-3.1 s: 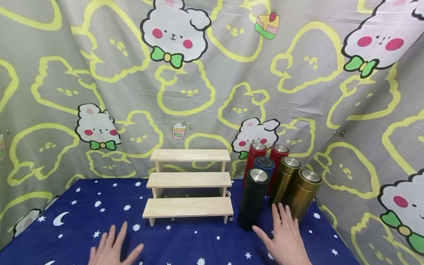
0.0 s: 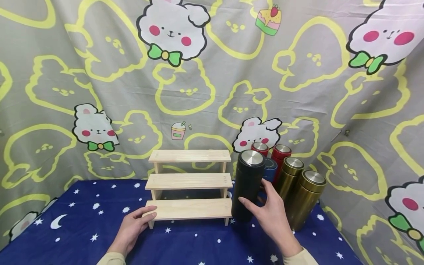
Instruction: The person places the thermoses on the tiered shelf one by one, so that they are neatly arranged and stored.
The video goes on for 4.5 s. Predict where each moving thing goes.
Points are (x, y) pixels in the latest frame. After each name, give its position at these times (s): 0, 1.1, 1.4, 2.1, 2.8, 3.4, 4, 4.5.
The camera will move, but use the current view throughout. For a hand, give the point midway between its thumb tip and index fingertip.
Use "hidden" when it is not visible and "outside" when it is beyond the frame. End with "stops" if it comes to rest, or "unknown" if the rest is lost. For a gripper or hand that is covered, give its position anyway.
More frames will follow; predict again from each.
black thermos: (247, 186) (223, 169) (221, 166) (207, 160) (195, 154) (189, 145) (185, 138) (182, 132)
right hand: (248, 188) (225, 171) (222, 166) (208, 160) (196, 154) (189, 145) (185, 139) (181, 132)

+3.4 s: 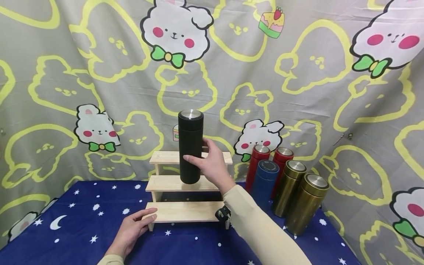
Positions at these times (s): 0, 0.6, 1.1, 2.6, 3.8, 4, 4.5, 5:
black thermos: (191, 146) (187, 140) (184, 133) (182, 128) stops
right hand: (190, 147) (187, 140) (183, 133) (182, 126) (196, 147) (200, 154) (220, 164) (240, 182)

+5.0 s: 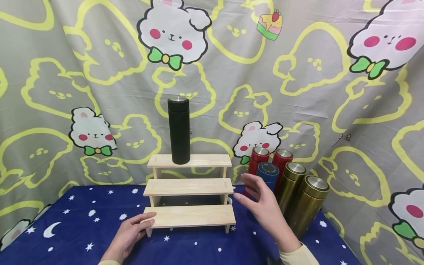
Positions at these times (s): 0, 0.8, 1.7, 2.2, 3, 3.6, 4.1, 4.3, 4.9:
blue thermos: (267, 177) (267, 177) (263, 191) (262, 191) (261, 191) (260, 188) (258, 184) (257, 182) (254, 175)
right hand: (240, 185) (269, 202) (269, 199) (267, 196) (263, 197) (261, 193) (261, 188) (259, 187) (257, 179)

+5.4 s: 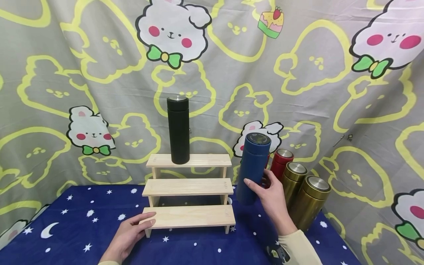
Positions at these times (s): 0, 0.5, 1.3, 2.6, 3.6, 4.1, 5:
blue thermos: (252, 169) (246, 160) (238, 155) (231, 145) (227, 136) (225, 130) (224, 132)
right hand: (253, 174) (247, 165) (240, 160) (232, 149) (227, 139) (225, 133) (225, 135)

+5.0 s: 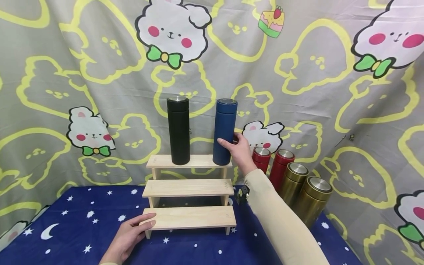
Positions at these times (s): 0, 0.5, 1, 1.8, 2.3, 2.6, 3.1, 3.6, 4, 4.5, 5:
right hand: (225, 135) (230, 139) (238, 159) (248, 185) (254, 196) (260, 198) (272, 206) (280, 216) (290, 220) (312, 225) (323, 220)

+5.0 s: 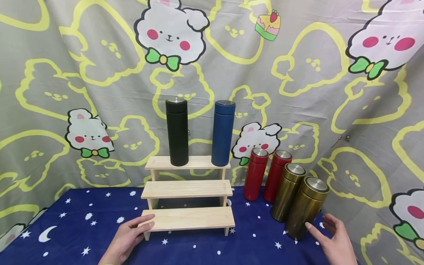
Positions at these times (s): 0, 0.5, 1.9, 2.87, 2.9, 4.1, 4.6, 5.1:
gold thermos: (306, 208) (307, 208) (307, 209) (296, 208) (295, 208) (266, 194) (262, 190) (260, 186)
right hand: (320, 219) (316, 213) (308, 215) (297, 212) (296, 212) (267, 196) (263, 193) (260, 189)

